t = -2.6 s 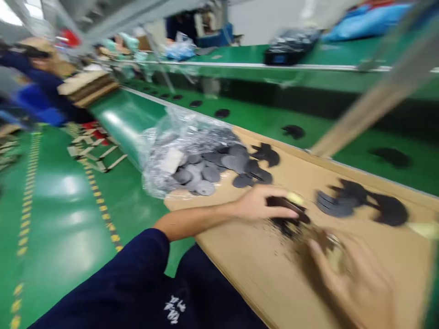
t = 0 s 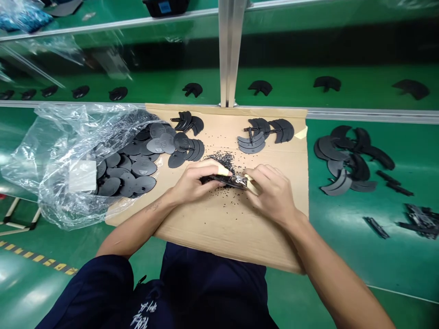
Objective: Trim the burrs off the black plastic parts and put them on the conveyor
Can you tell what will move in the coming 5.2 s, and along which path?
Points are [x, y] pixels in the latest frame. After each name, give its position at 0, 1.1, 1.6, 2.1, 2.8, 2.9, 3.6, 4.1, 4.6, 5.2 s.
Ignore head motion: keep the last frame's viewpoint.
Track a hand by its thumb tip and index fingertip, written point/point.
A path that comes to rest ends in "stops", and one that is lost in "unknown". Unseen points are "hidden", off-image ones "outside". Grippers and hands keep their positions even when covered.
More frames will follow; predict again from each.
yellow-handled cutters: [247, 183] [255, 174] [255, 177] [252, 181] [252, 186] [251, 186] [271, 179] [269, 176] [263, 178] [264, 181]
black disc assembly: [222, 180] [191, 135] [163, 80] [143, 85] stops
black curved plastic part: [193, 89] [193, 89] [193, 89] [189, 78] [233, 183] [233, 184] [248, 188] [249, 181] [242, 182] [237, 178]
black plastic disc: hidden [202, 173] [202, 173] [202, 173] [198, 174] [198, 175] [234, 187] [225, 173] [230, 179] [230, 176]
left hand: [225, 179]/[233, 175] [199, 137]/[210, 141] [168, 91]/[168, 85] [186, 86]/[186, 86] [194, 167]/[195, 169] [194, 168]/[194, 171] [237, 186]/[243, 169] [225, 175]/[227, 149] [232, 178]/[241, 157] [234, 176]/[243, 159]
right hand: [247, 181]/[240, 178] [255, 172]/[251, 166] [257, 172]/[250, 167] [262, 176]/[247, 170] [244, 181]/[238, 179] [243, 181]/[238, 180] [249, 180]/[247, 178] [246, 171]/[253, 178] [243, 174]/[246, 178] [244, 172]/[244, 170]

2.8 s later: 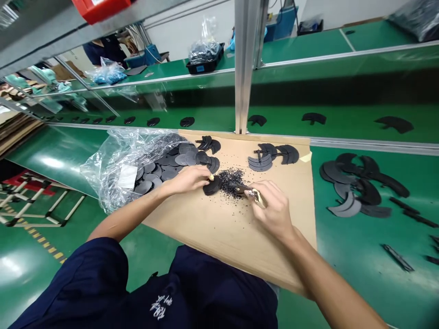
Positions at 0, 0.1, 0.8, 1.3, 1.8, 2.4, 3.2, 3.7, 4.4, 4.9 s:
yellow-handled cutters: [256, 196] [255, 196] [270, 189] [269, 187] [265, 189] [265, 191] [254, 202] [254, 202] [258, 203] [258, 199]
black curved plastic part: [239, 189] [239, 189] [250, 194] [251, 189] [245, 190] [244, 187] [233, 192] stops
black plastic disc: [211, 186] [211, 186] [241, 195] [234, 183] [238, 188] [238, 187] hidden hidden hidden hidden
left hand: [209, 179]/[209, 181] [208, 180]/[209, 182] [243, 193]/[249, 181] [233, 184]/[237, 164] [239, 187]/[247, 171] [241, 186]/[249, 174] [238, 195]/[245, 184] [239, 196]/[242, 185] [229, 192]/[240, 193] [236, 195]/[241, 190]
right hand: [249, 191]/[244, 189] [248, 190]/[245, 190] [251, 185]/[252, 189] [250, 180]/[257, 189] [248, 184]/[251, 189] [249, 182]/[250, 182] [247, 194]/[241, 193] [247, 195]/[238, 194] [242, 197]/[240, 196] [243, 194]/[241, 194]

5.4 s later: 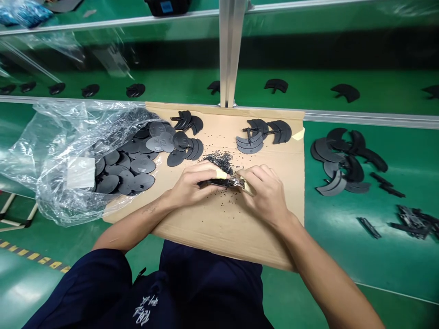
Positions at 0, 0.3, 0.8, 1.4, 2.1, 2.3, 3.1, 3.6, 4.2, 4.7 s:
yellow-handled cutters: [241, 183] [240, 184] [248, 178] [246, 193] [240, 186] [238, 186] [252, 176] [245, 181] [249, 180] [263, 181]
black curved plastic part: [219, 183] [217, 183] [216, 181] [222, 181] [220, 193] [220, 196] [204, 128] [186, 91] [159, 93] [159, 93]
black curved plastic part: [214, 87] [214, 87] [214, 87] [214, 87] [214, 87] [214, 87] [214, 87] [214, 87] [222, 133] [264, 196]
left hand: [226, 185]/[232, 178] [226, 188]/[232, 181] [223, 179]/[227, 177] [212, 170]/[224, 169] [222, 186]/[232, 183] [222, 187]/[232, 184] [200, 124]/[206, 127] [194, 92]/[190, 84] [207, 126]/[203, 128] [203, 178]/[196, 167]
right hand: [242, 180]/[234, 175] [243, 177]/[236, 175] [249, 177]/[240, 175] [238, 186]/[234, 186] [245, 177]/[238, 178] [248, 178]/[240, 185] [253, 173]/[249, 171] [248, 181]/[246, 178] [247, 177]/[245, 156] [245, 172]/[245, 174]

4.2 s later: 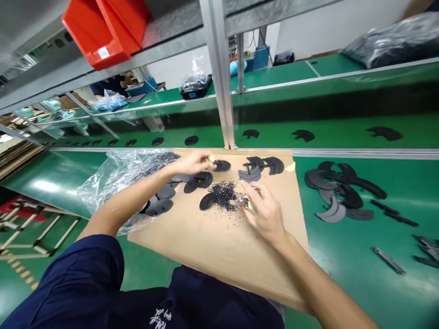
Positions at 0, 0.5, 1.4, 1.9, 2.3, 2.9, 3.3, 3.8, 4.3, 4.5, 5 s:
yellow-handled cutters: [244, 201] [254, 201] [252, 198] [242, 203] [246, 202] [248, 201] [248, 200] [245, 203] [245, 204] [246, 208] [248, 211]
black curved plastic part: [221, 165] [243, 201] [238, 193] [221, 190] [220, 187] [224, 187] [223, 185] [220, 186] [216, 187] [214, 190] [210, 190]
black plastic disc: [207, 201] [208, 199] [225, 198] [220, 203] [225, 198] [220, 194] [222, 199] [223, 200] [221, 200] hidden hidden
left hand: [213, 162]/[211, 164] [210, 202]/[204, 194] [229, 196]/[231, 185] [228, 198]/[229, 190] [224, 195]/[228, 182] [220, 190]/[219, 178] [223, 193]/[219, 189] [226, 194]/[223, 187] [226, 198]/[226, 197] [229, 205]/[228, 196] [227, 208]/[230, 192]
right hand: [243, 199]/[239, 182] [239, 194]/[241, 197] [235, 197]/[236, 196] [226, 201]/[231, 205] [227, 198]/[235, 203] [230, 195]/[236, 202] [229, 197]/[234, 200] [226, 199]/[237, 208] [228, 201]/[232, 201] [233, 203]/[230, 200] [239, 205]/[232, 202]

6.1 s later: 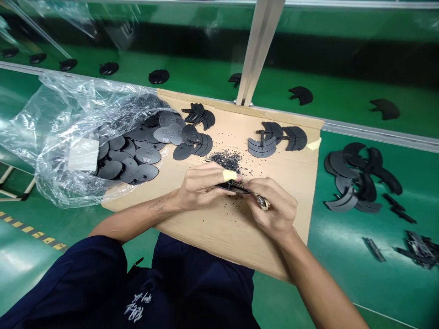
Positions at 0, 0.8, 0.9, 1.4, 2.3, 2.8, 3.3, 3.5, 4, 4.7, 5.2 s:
yellow-handled cutters: [262, 202] [266, 196] [267, 200] [267, 199] [286, 177] [258, 181] [251, 187] [252, 187] [249, 183] [252, 196] [254, 187]
black curved plastic part: [234, 187] [228, 198] [229, 200] [228, 202] [227, 179] [228, 177] [232, 183] [232, 182] [232, 178] [235, 180] [238, 182]
left hand: [237, 192]/[246, 178] [236, 191]/[238, 190] [238, 195]/[237, 194] [240, 198]/[238, 196] [234, 185]/[242, 175] [232, 178]/[240, 170] [234, 183]/[245, 175] [236, 187]/[245, 177] [237, 182]/[242, 174] [229, 175]/[241, 171] [230, 178]/[243, 175]
right hand: [247, 191]/[241, 189] [241, 192]/[242, 187] [240, 196]/[240, 192] [240, 199]/[240, 197] [267, 170]/[264, 174] [249, 180]/[248, 164] [247, 186]/[245, 173] [249, 185]/[245, 177] [255, 180]/[252, 176] [254, 187]/[246, 186] [257, 182]/[249, 177]

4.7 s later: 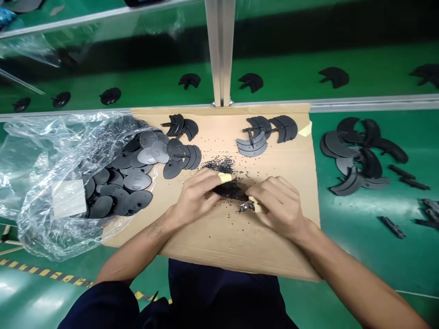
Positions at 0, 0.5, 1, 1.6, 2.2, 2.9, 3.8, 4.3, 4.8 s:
yellow-handled cutters: [251, 205] [252, 193] [253, 195] [251, 195] [249, 196] [253, 186] [267, 193] [269, 188] [265, 194]
black curved plastic part: [230, 191] [232, 194] [232, 196] [233, 201] [233, 200] [229, 193] [199, 148] [145, 96] hidden
black curved plastic part: [190, 80] [190, 80] [190, 80] [190, 80] [190, 80] [190, 80] [190, 80] [190, 80] [153, 44]
left hand: [222, 186]/[234, 180] [223, 190]/[236, 185] [223, 190]/[235, 186] [225, 193]/[238, 189] [228, 197]/[237, 190] [228, 196]/[229, 192] [193, 140]/[197, 141] [151, 88]/[153, 90] [165, 76]/[166, 79]
right hand: [251, 194]/[242, 195] [253, 187]/[245, 183] [251, 190]/[243, 183] [251, 187]/[245, 182] [259, 187]/[248, 187] [263, 180]/[253, 178] [259, 185]/[255, 180] [268, 182]/[259, 171] [260, 184]/[245, 172]

